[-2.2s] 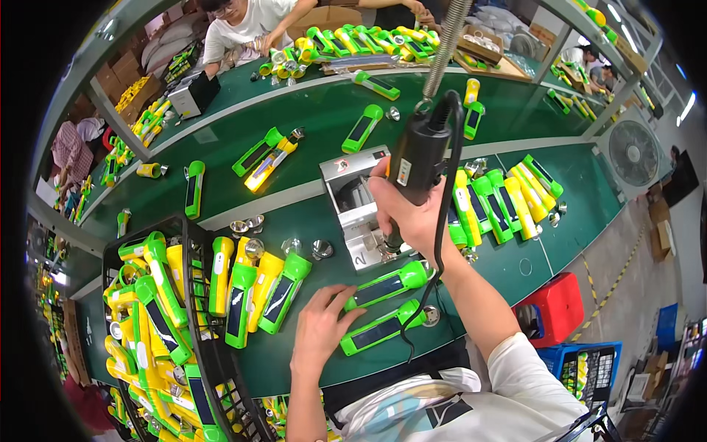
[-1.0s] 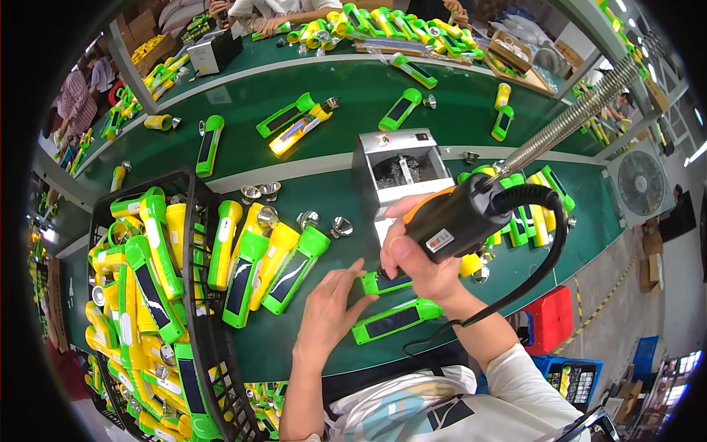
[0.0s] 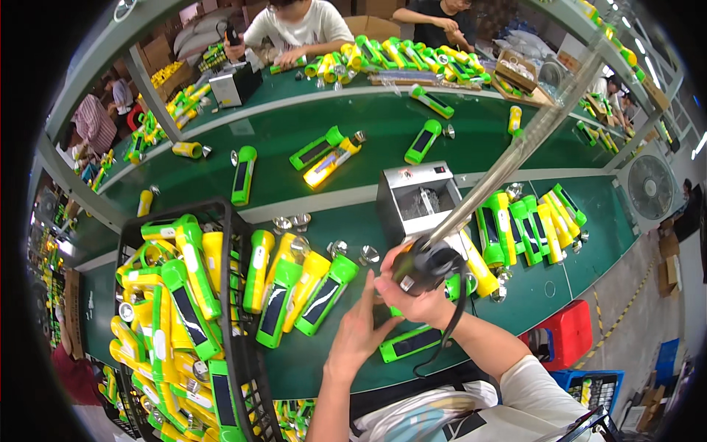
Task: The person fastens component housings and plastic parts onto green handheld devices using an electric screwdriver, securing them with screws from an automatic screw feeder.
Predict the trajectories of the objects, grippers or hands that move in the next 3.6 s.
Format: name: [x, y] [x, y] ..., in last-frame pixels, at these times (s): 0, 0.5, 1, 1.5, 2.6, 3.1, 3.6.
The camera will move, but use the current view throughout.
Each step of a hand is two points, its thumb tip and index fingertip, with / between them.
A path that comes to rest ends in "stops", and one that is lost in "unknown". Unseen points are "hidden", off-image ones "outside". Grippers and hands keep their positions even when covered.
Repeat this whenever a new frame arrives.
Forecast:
black and orange electric screwdriver: [422, 266] [391, 286] [461, 277] [535, 239] [498, 193] [457, 273] [457, 283]
green and yellow solar flashlight: [425, 298] [432, 292] [398, 305] [427, 297] [430, 295] [399, 305] [399, 304]
left hand: [397, 321]/[371, 272] [389, 319]/[376, 284] [396, 319]/[374, 270] [399, 321]/[390, 284] [395, 320]/[389, 290] [396, 320]/[391, 298] [396, 321]/[391, 298]
right hand: [371, 285]/[383, 266] [359, 297]/[369, 281] [401, 289]/[413, 262] [495, 238]/[493, 215] [449, 202]/[451, 200] [401, 295]/[407, 260] [404, 300]/[411, 270]

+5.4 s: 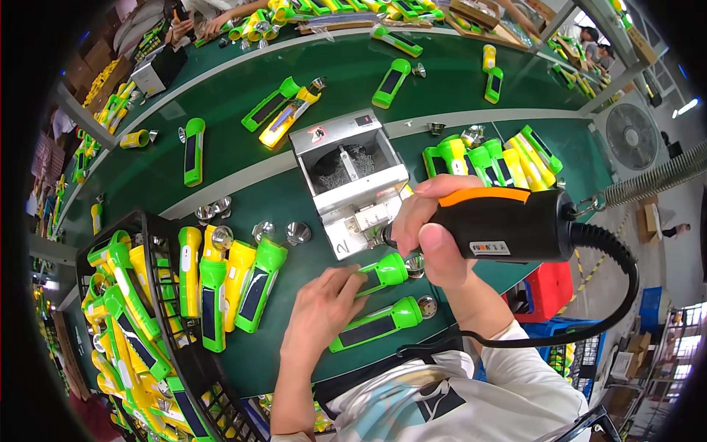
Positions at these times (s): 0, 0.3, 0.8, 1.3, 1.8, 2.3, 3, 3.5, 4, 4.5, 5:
black and orange electric screwdriver: [497, 225] [497, 226] [414, 121] [445, 203] [430, 236] [415, 267] [499, 214] [481, 198] [480, 207] [467, 248] [452, 275]
green and yellow solar flashlight: [369, 277] [370, 275] [362, 281] [363, 281] [354, 283] [354, 288] [364, 277] [366, 277] [357, 281] [360, 282] [360, 287]
left hand: [366, 298]/[359, 283] [363, 298]/[360, 281] [366, 296]/[364, 267] [368, 297]/[368, 270] [367, 297]/[366, 270] [369, 299]/[367, 267] stops
right hand: [419, 230]/[424, 183] [414, 235]/[422, 183] [352, 157]/[356, 154] [373, 223]/[377, 199] [364, 250]/[383, 225] [357, 273]/[369, 253] [433, 216]/[438, 178] [401, 202]/[414, 167] [397, 222]/[408, 199] [389, 259]/[405, 233] [385, 287]/[394, 261]

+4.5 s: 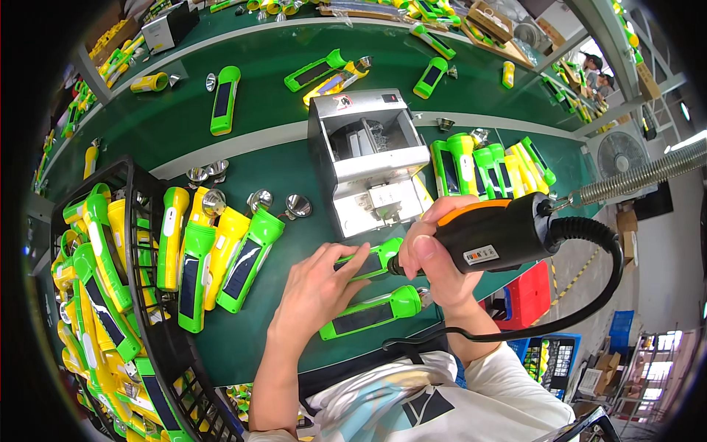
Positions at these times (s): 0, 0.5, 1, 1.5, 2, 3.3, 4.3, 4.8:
black and orange electric screwdriver: [488, 233] [463, 263] [417, 271] [446, 338] [438, 310] [449, 307] [458, 299] [460, 317]
green and yellow solar flashlight: [368, 262] [369, 265] [335, 145] [313, 55] [315, 45] [343, 46] stops
open yellow flashlight with green cover: [324, 77] [324, 77] [324, 77] [324, 77] [324, 77] [337, 84] [340, 69] [396, 45]
left hand: [364, 285]/[369, 252] [363, 282]/[371, 247] [327, 281]/[329, 264] [297, 78]/[279, 50] [311, 64]/[304, 41] [345, 89]/[329, 73] [348, 84]/[336, 58] [396, 59]/[393, 35]
right hand: [406, 238]/[425, 212] [391, 271]/[406, 243] [379, 317]/[396, 256] [444, 355]/[447, 311] [437, 327]/[430, 267] [444, 319]/[449, 270] [454, 317]/[461, 269] [455, 334]/[466, 287]

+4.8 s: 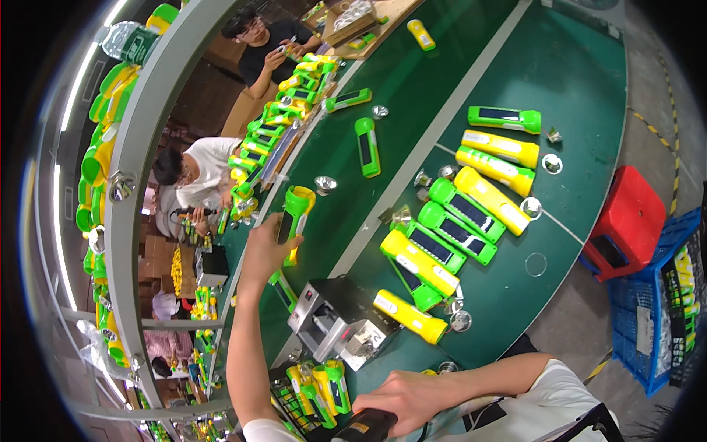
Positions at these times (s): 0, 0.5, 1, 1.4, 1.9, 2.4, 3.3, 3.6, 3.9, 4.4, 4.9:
black and orange electric screwdriver: [365, 428] [386, 417] [384, 430] [387, 433] [370, 436] [365, 325] [344, 360] [340, 368] [347, 356] [347, 360] [348, 362]
open yellow flashlight with green cover: [293, 223] [460, 187] [471, 204] [442, 205] stops
green and yellow solar flashlight: [283, 291] [283, 291] [283, 291] [279, 292] [275, 294] [326, 419] [379, 381] [382, 379] [383, 376] stops
left hand: [299, 239]/[284, 222] [434, 199]/[445, 173] [447, 209]/[460, 188] [344, 204]/[336, 177] [284, 289]/[267, 286] [344, 428]/[317, 410] [388, 396]/[370, 378] [383, 400]/[368, 385] [384, 395]/[368, 380] stops
right hand: [378, 432]/[363, 413] [382, 425]/[379, 416] [396, 427]/[378, 411] [397, 434]/[379, 419] [384, 432]/[362, 415] [331, 353]/[321, 327] [327, 369]/[316, 344] [326, 381]/[317, 348] [330, 369]/[320, 349] [330, 372]/[319, 349] [331, 375]/[319, 352]

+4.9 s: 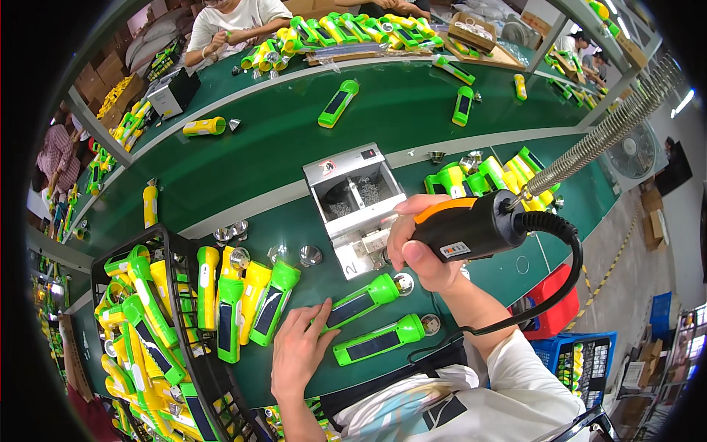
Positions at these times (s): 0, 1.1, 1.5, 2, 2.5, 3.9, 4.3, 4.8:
black and orange electric screwdriver: [464, 229] [435, 209] [375, 259] [369, 262] [371, 285] [476, 233] [469, 239] [432, 192]
green and yellow solar flashlight: [357, 304] [361, 294] [341, 302] [334, 304] [311, 323] [371, 292] [372, 291] [365, 295]
left hand: [335, 332]/[329, 304] [348, 317]/[329, 287] [348, 317]/[321, 278] [350, 318]/[318, 276] [356, 314]/[314, 269] [345, 320]/[330, 295] [346, 318]/[331, 296] [348, 318]/[337, 299]
right hand: [393, 248]/[395, 209] [366, 238]/[363, 204] [313, 288]/[312, 260] [313, 290]/[315, 264] [322, 303]/[324, 280] [416, 248]/[416, 207] [399, 252]/[408, 214] [374, 211]/[378, 200]

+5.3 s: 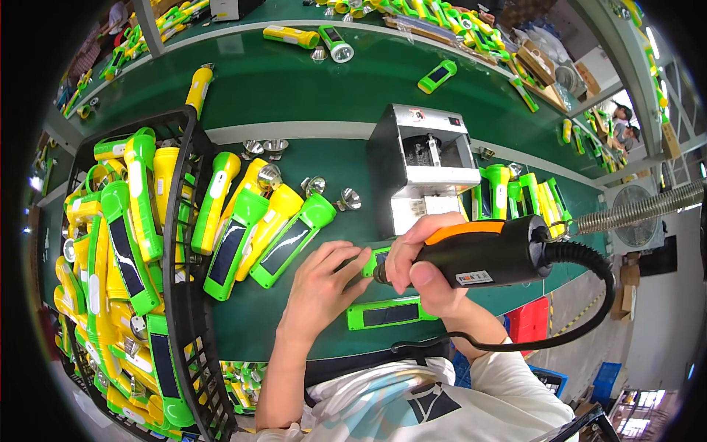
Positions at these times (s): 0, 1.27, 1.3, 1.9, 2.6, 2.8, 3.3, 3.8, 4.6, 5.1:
black and orange electric screwdriver: [481, 253] [570, 228] [576, 230] [558, 224] [518, 163] [532, 171] [522, 204] [512, 225] [566, 229] [527, 150]
green and yellow solar flashlight: [381, 263] [401, 259] [405, 258] [405, 261] [410, 254] [409, 256] [410, 259] [419, 262] [409, 258] [410, 258]
left hand: [365, 282]/[368, 255] [368, 283]/[372, 253] [374, 284]/[377, 252] [384, 281]/[389, 255] [396, 281]/[403, 254] stops
right hand: [402, 274]/[413, 232] [531, 220]/[521, 193] [550, 221]/[536, 194] [515, 220]/[511, 187] [460, 164]/[461, 152] [474, 171]/[473, 156] [462, 204]/[467, 183] [464, 218]/[479, 207] [538, 229]/[523, 192] [464, 153]/[467, 152]

